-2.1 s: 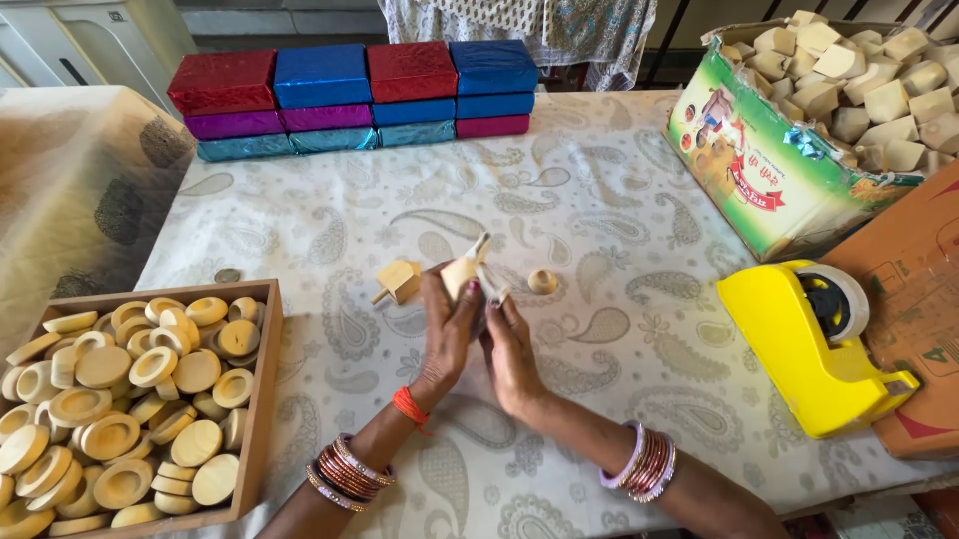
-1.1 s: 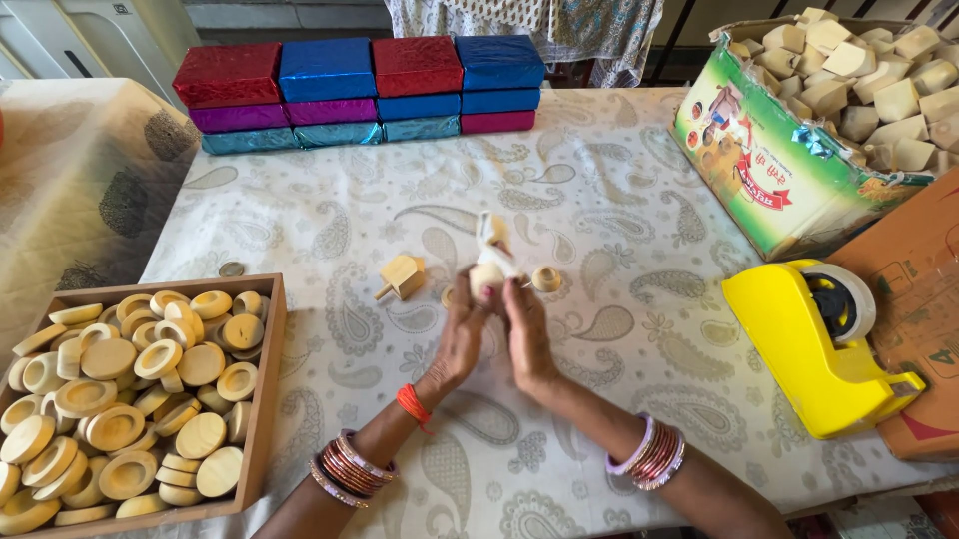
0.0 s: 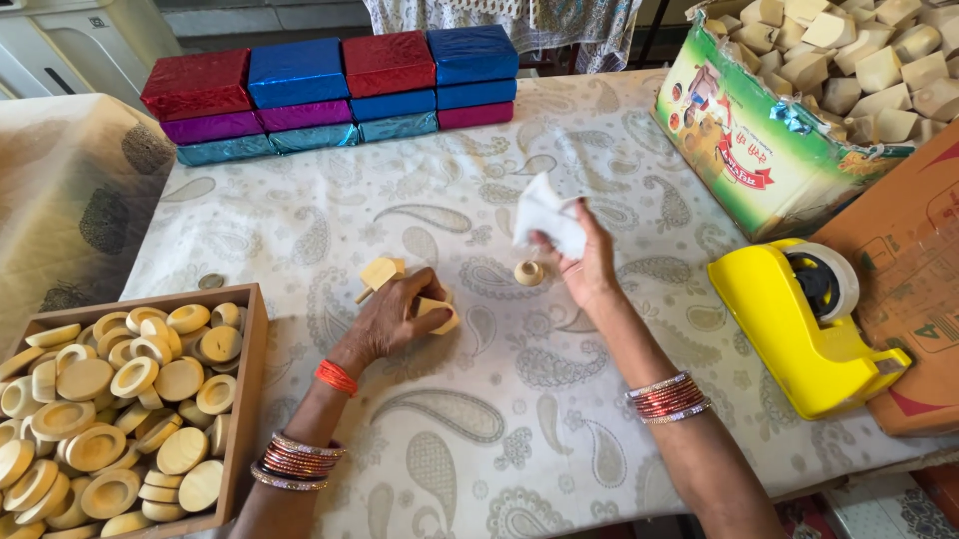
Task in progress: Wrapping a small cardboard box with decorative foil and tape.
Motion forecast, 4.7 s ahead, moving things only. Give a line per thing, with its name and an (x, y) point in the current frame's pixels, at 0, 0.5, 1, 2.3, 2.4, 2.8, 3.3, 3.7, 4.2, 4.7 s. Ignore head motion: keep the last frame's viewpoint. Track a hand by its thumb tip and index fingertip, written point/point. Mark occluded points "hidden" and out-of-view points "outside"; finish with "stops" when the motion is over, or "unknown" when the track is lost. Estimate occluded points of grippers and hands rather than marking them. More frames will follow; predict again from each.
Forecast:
white cloth: (547, 219) (578, 217) (576, 214) (491, 250) (494, 251) (535, 251) (507, 268) (524, 262) (499, 264) (502, 262)
wooden spinning top: (436, 314) (397, 363) stops
small wooden dome cap: (529, 273) (529, 273) hidden hidden hidden (501, 249) (498, 249) (495, 249) (486, 246) (478, 243)
left hand: (445, 315)/(434, 306) (467, 289)/(460, 284) (525, 290)/(524, 270) (474, 244)/(485, 243) (476, 244)/(485, 242) (507, 270)/(500, 233) (475, 243)/(491, 262) (497, 263)/(495, 232) (476, 255)/(488, 239) (475, 249)/(477, 224)
right hand: (574, 204)/(552, 204) (595, 212)/(588, 210) (597, 217)/(586, 220) (503, 267)/(495, 239) (509, 264)/(496, 239) (533, 254)/(520, 254) (518, 272)/(498, 258) (524, 257)/(512, 256) (516, 265)/(493, 254) (507, 276)/(496, 255)

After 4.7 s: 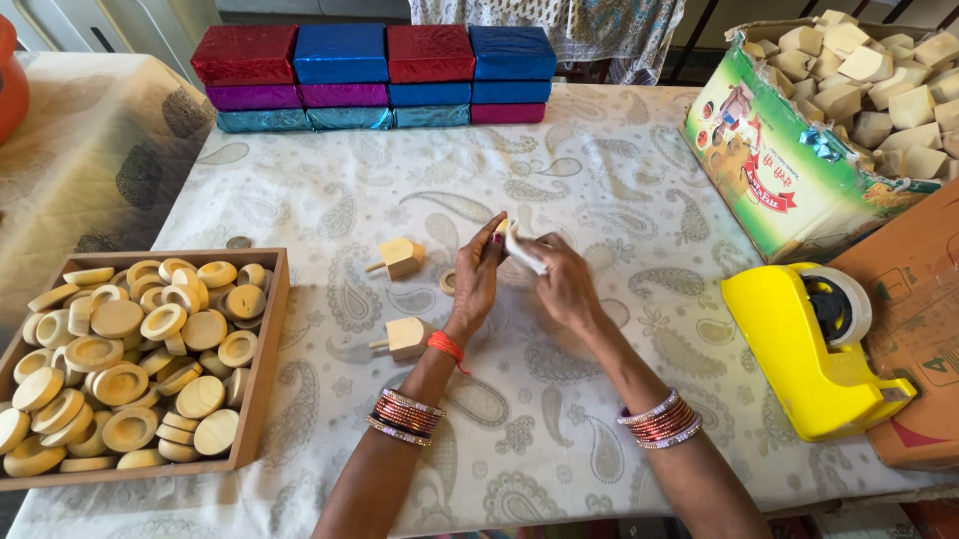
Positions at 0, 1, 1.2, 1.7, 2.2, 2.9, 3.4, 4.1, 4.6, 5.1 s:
white cloth: (523, 250) (512, 228) (518, 227) (523, 228) (535, 217) (510, 228) (536, 224) (531, 216) (530, 227) (510, 237)
small wooden dome cap: (502, 229) hidden hidden hidden (527, 240) (525, 238) (524, 236) (530, 244) (524, 242) hidden
left hand: (499, 234)/(503, 210) (507, 266)/(518, 242) (514, 261)/(522, 240) (518, 243)/(525, 221) (530, 255)/(533, 232) (513, 259)/(520, 242) (523, 254)/(523, 229) (538, 253)/(543, 240) (517, 251)/(529, 244) (498, 244)/(510, 230)
right hand: (527, 264)/(518, 242) (534, 276)/(501, 218) (532, 267)/(518, 208) (550, 254)/(527, 209) (552, 258)/(539, 201) (541, 258)/(517, 211) (539, 266)/(536, 204) (545, 250)/(542, 202) (536, 273)/(520, 255) (528, 282)/(520, 219)

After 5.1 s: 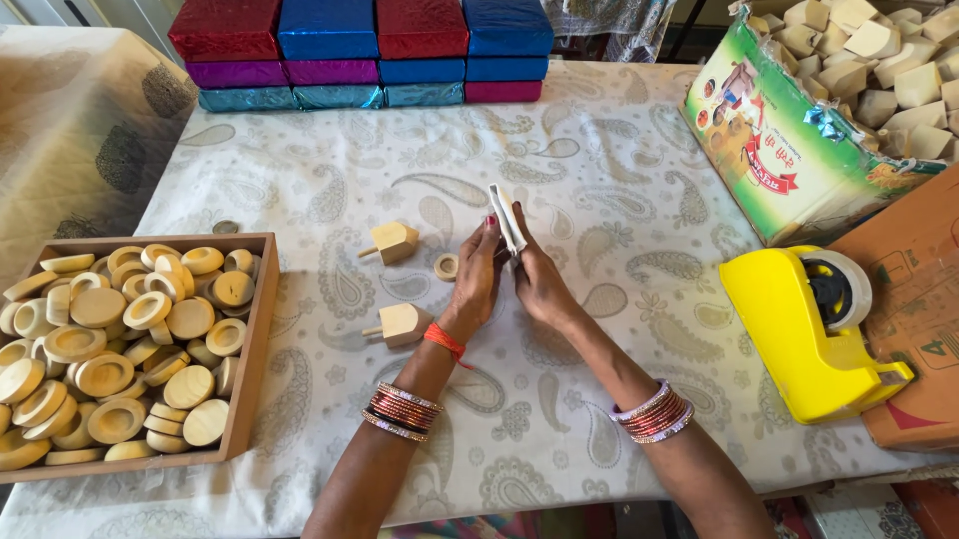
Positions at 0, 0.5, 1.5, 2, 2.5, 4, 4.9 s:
white cloth: (506, 220) (506, 219) (565, 215) (569, 208) (480, 225) (516, 230) (489, 218)
small wooden ring disc: (447, 266) (447, 266) (447, 266) (454, 256) hidden (505, 225) (508, 230)
left hand: (495, 227)/(506, 213) (501, 238)/(516, 224) (430, 255)/(414, 250) (465, 269)/(447, 247) (475, 223)/(495, 220) (491, 214)/(495, 241) (492, 240)/(483, 228)
right hand: (525, 266)/(517, 201) (531, 247)/(523, 196) (585, 216)/(574, 205) (599, 198)/(578, 192) (512, 260)/(489, 212) (527, 248)/(499, 235) (497, 253)/(502, 232)

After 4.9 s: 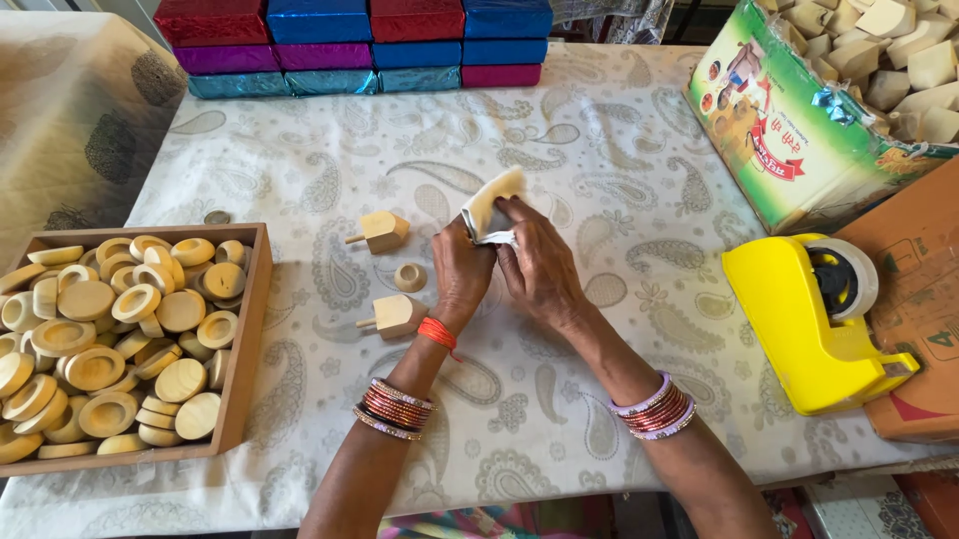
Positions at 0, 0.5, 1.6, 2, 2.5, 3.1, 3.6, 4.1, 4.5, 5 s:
white cloth: (491, 207) (521, 221) (532, 188) (541, 226) (526, 191) (501, 205) (544, 211) (500, 208) (478, 212) (464, 228)
small wooden ring disc: (513, 219) (516, 222) (535, 225) (542, 225) hidden hidden (520, 222) (490, 221) hidden hidden
left hand: (494, 229)/(485, 216) (515, 231)/(500, 223) (527, 250)/(531, 225) (536, 250)/(534, 224) (524, 242)/(523, 226) (520, 244)/(518, 243) (521, 228)/(528, 217) (491, 226)/(502, 213) (466, 215)/(497, 213) (446, 217)/(467, 194)
right hand: (500, 242)/(505, 220) (526, 215)/(504, 221) (544, 207)/(529, 208) (560, 200)/(522, 199) (532, 217)/(523, 214) (531, 215)/(523, 210) (558, 197)/(528, 196) (509, 228)/(509, 198) (494, 244)/(488, 200) (476, 264)/(459, 225)

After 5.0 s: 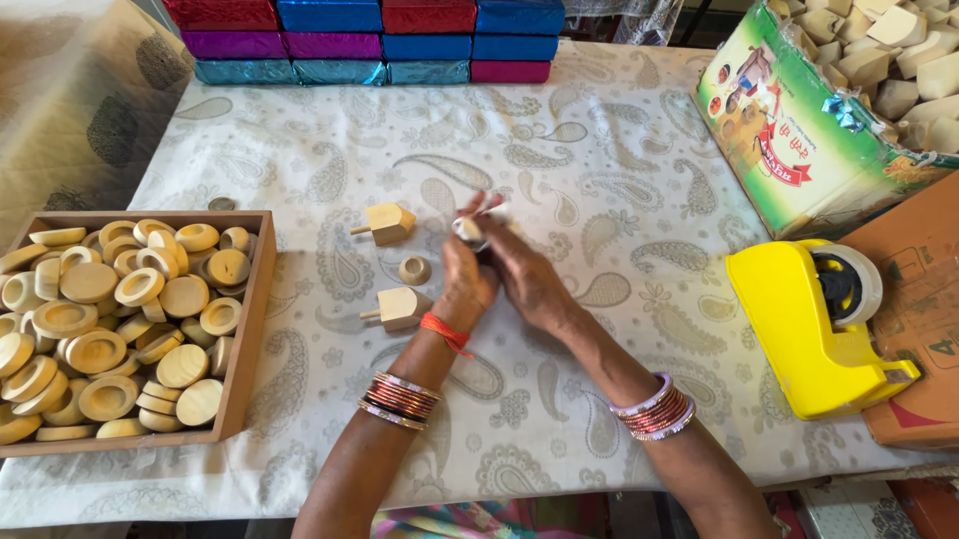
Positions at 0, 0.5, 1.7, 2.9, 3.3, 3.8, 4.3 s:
white cloth: (479, 225) (481, 227) (575, 206) (481, 223) (499, 216) (554, 204) (511, 213)
left hand: (458, 213)/(480, 191) (467, 220)/(491, 199) (513, 217)/(522, 220) (462, 208)/(486, 194) (473, 205)/(492, 194) (498, 213)/(527, 201) (497, 209)/(507, 224)
right hand: (489, 261)/(475, 221) (493, 257)/(480, 217) (590, 196)/(588, 193) (485, 260)/(481, 215) (504, 260)/(508, 220) (535, 217)/(546, 194) (528, 236)/(533, 210)

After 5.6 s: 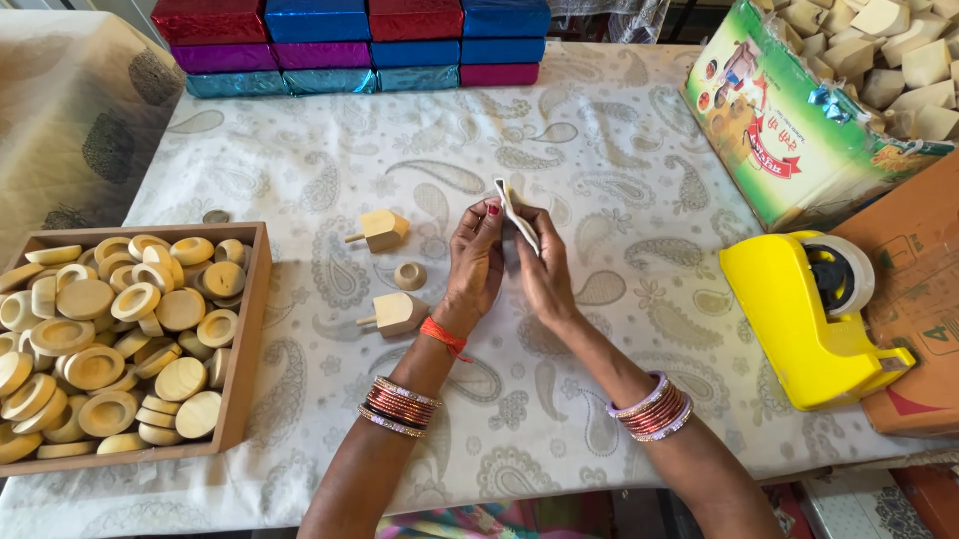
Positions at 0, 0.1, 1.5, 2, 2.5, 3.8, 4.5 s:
white cloth: (515, 219) (515, 222) (628, 237) (668, 202) (704, 241) (891, 219) (891, 219)
left hand: (495, 211)/(500, 204) (492, 209)/(496, 200) (485, 236)/(467, 249) (521, 232)/(515, 217) (692, 240)/(686, 226) outside outside
right hand: (521, 231)/(518, 209) (518, 232)/(509, 220) (643, 222)/(638, 207) (703, 198)/(721, 161) (727, 276)/(724, 231) outside outside

